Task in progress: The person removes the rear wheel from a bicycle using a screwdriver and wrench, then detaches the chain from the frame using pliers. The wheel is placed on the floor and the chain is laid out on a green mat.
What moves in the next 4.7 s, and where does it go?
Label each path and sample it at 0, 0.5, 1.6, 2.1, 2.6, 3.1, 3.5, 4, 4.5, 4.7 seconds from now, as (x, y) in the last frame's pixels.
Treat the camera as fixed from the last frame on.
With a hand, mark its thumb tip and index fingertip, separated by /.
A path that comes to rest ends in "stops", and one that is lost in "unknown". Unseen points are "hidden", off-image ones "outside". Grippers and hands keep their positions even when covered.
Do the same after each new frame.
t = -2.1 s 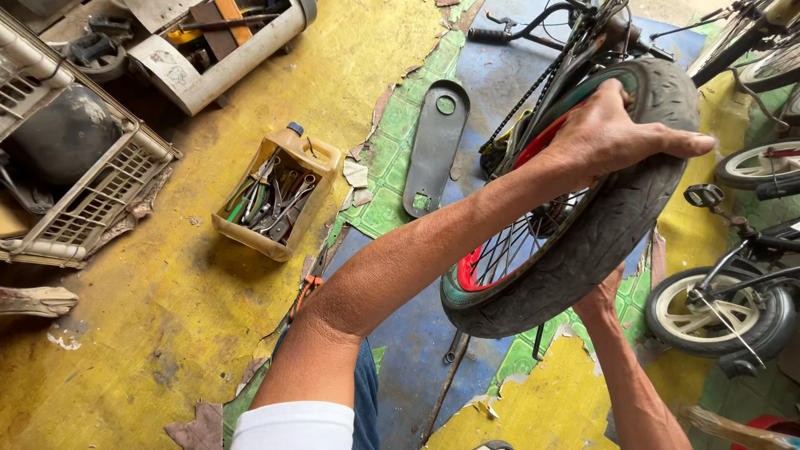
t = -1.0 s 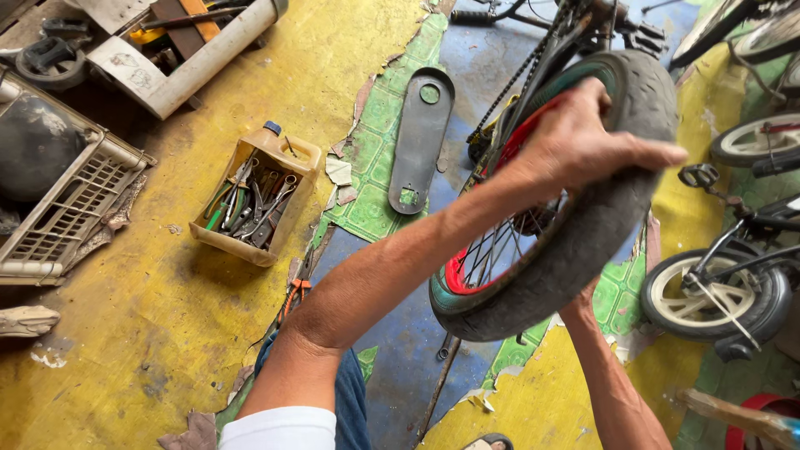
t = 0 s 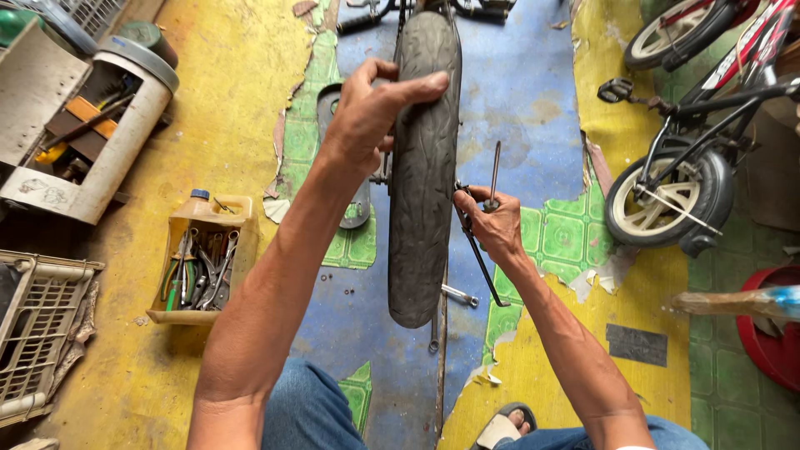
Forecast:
small bicycle with fat tyre and red-rimmed wheel: (425, 156) (412, 153) (413, 162) (412, 163) (412, 167) (384, 163) (417, 163) (388, 163) stops
green-handled screwdriver: (494, 188) (503, 186) (477, 173) (478, 121) (487, 142) (615, 106) (652, 120) (556, 189) (587, 258) (587, 258)
black metal kickstand: (476, 250) (474, 247) (456, 200) stops
left hand: (440, 80)/(404, 65) (421, 67)/(404, 63) (412, 96)/(385, 94) (411, 98)/(403, 99) (428, 100)/(363, 64) (427, 155)/(408, 134) (468, 153)/(436, 116) (335, 171)/(352, 173) (378, 189)/(390, 191) (378, 193)/(389, 196)
right hand: (457, 196)/(459, 193) (453, 197)/(456, 194) (472, 182)/(477, 162) (502, 139)/(504, 132) (460, 129)/(460, 139) (441, 133)/(444, 135) (464, 145)/(467, 137) (465, 177)/(454, 176) (440, 219)/(450, 165) (429, 209)/(439, 171)

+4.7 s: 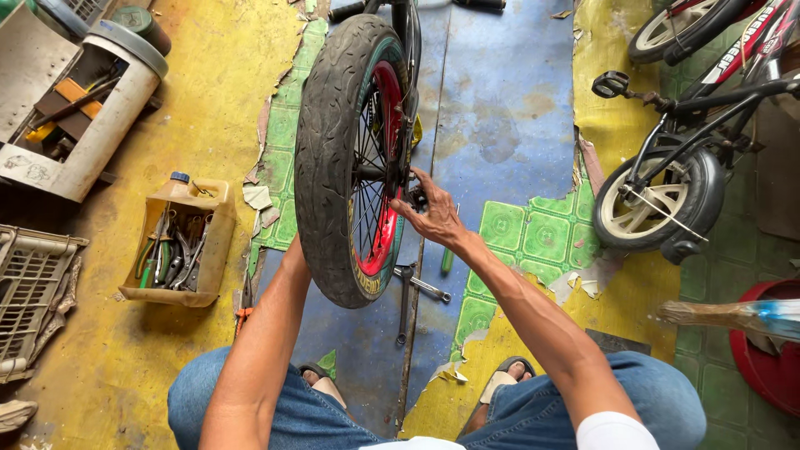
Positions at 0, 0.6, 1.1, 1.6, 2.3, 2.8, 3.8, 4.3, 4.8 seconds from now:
small bicycle with fat tyre and red-rimmed wheel: (354, 150) (354, 152) (355, 146) (348, 149) (369, 138) (358, 140) (380, 140) (465, 136) (465, 140)
black metal kickstand: (419, 199) (407, 242) (412, 238) (425, 242) (426, 242) (431, 246) (450, 247) (522, 268) (519, 275)
left hand: (341, 181)/(353, 185) (325, 166)/(335, 171) (317, 153)/(328, 164) (335, 170)/(332, 164) (325, 149)/(330, 152) (319, 155)/(332, 160) (343, 154)/(348, 156) (393, 158)/(398, 158) (393, 153)/(400, 156)
right hand: (384, 199)/(399, 161) (387, 195)/(388, 197) (394, 193)/(396, 200) (395, 191)/(398, 196) (397, 190)/(409, 179) (397, 190)/(410, 179) (422, 183)/(428, 179) (492, 179)/(486, 165) (488, 181)/(484, 171)

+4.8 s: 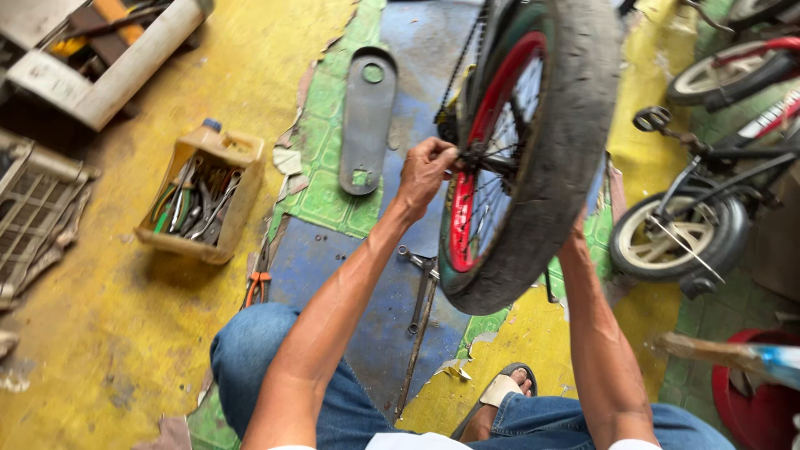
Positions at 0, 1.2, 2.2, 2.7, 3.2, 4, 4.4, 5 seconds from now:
small bicycle with fat tyre and red-rimmed wheel: (528, 144) (469, 138) (461, 135) (458, 139) (470, 142) stops
black metal kickstand: (549, 285) (521, 250) (525, 245) (516, 245) (518, 193) stops
left hand: (457, 143)/(460, 147) (439, 134)/(450, 141) (438, 158)/(449, 168) (431, 171)/(443, 179) (442, 143)/(463, 142) (456, 151)/(455, 152) (454, 157)/(451, 159) (429, 149)/(431, 142)
right hand: (537, 189)/(535, 179) (521, 174)/(512, 180) (512, 174)/(507, 181) (502, 180)/(497, 188) (526, 180)/(509, 167) (535, 115)/(532, 127) (535, 120)/(536, 119) (537, 119)/(531, 127)

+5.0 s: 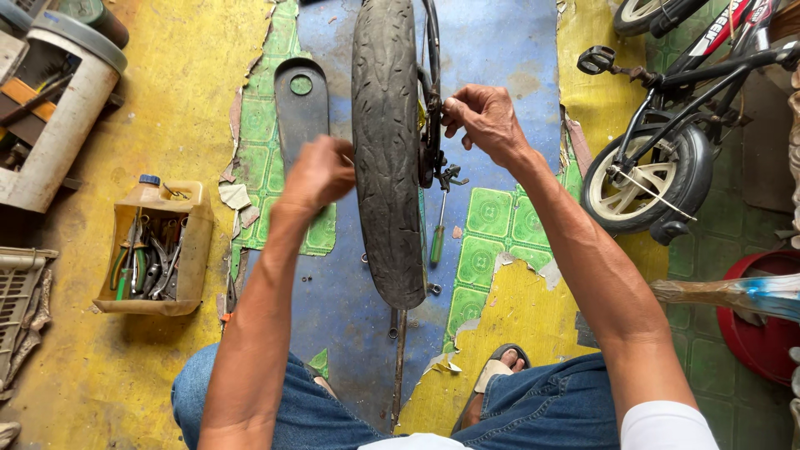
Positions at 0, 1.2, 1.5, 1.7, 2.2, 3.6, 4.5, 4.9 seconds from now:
small bicycle with fat tyre and red-rimmed wheel: (390, 144) (368, 135) (365, 140) (364, 141) (363, 145) (374, 141) (374, 146) (375, 147)
green-handled screwdriver: (439, 231) (439, 231) (439, 231) (439, 231) (439, 231) (515, 118) (504, 121) (507, 126)
left hand: (349, 158)/(352, 150) (414, 107)/(417, 97) (411, 105)/(417, 100) (412, 104)/(415, 100) (418, 103)/(419, 101) (431, 112)/(427, 106) (430, 109)/(422, 98) (432, 110)/(425, 99)
right hand: (447, 102)/(445, 111) (433, 97)/(434, 109) (435, 99)/(434, 109) (432, 98)/(435, 108) (440, 104)/(448, 114) (533, 120)/(525, 116) (517, 127)/(511, 118) (523, 110)/(508, 137)

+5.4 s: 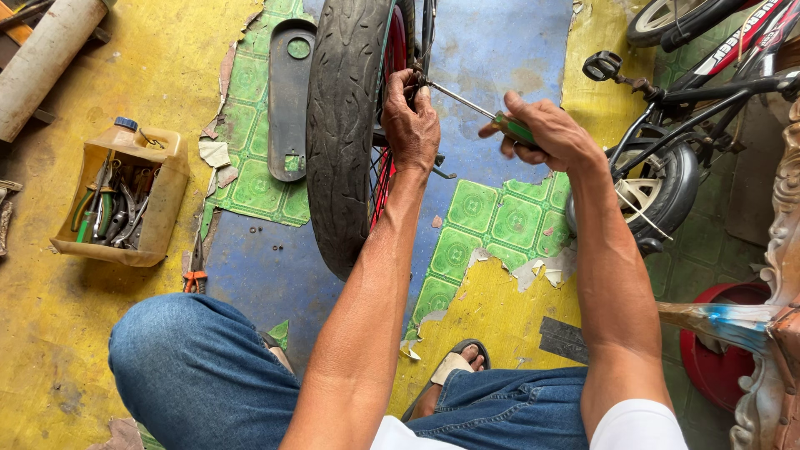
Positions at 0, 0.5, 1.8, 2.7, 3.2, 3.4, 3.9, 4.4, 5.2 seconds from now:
right hand: (510, 99)/(490, 132) (500, 114)/(498, 127) (499, 114)/(513, 101) (492, 122)/(511, 107) (499, 111)/(509, 115) (495, 119)/(508, 115) (493, 125)/(515, 106) (498, 123)/(513, 114) (500, 116)/(510, 120)

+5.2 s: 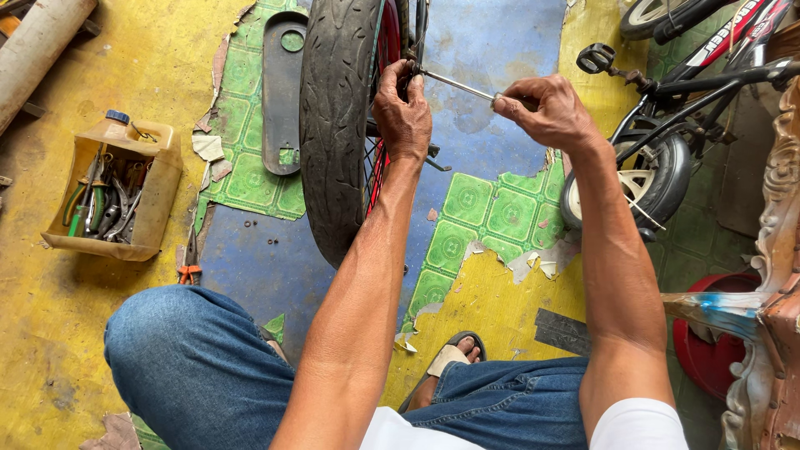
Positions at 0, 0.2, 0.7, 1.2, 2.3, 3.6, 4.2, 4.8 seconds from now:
right hand: (494, 106)/(504, 111) (491, 105)/(506, 97) (505, 92)/(504, 97) (494, 107)/(510, 97) (491, 111)/(506, 106) (491, 106)/(497, 107) (498, 95)/(499, 119) (487, 113)/(495, 95)

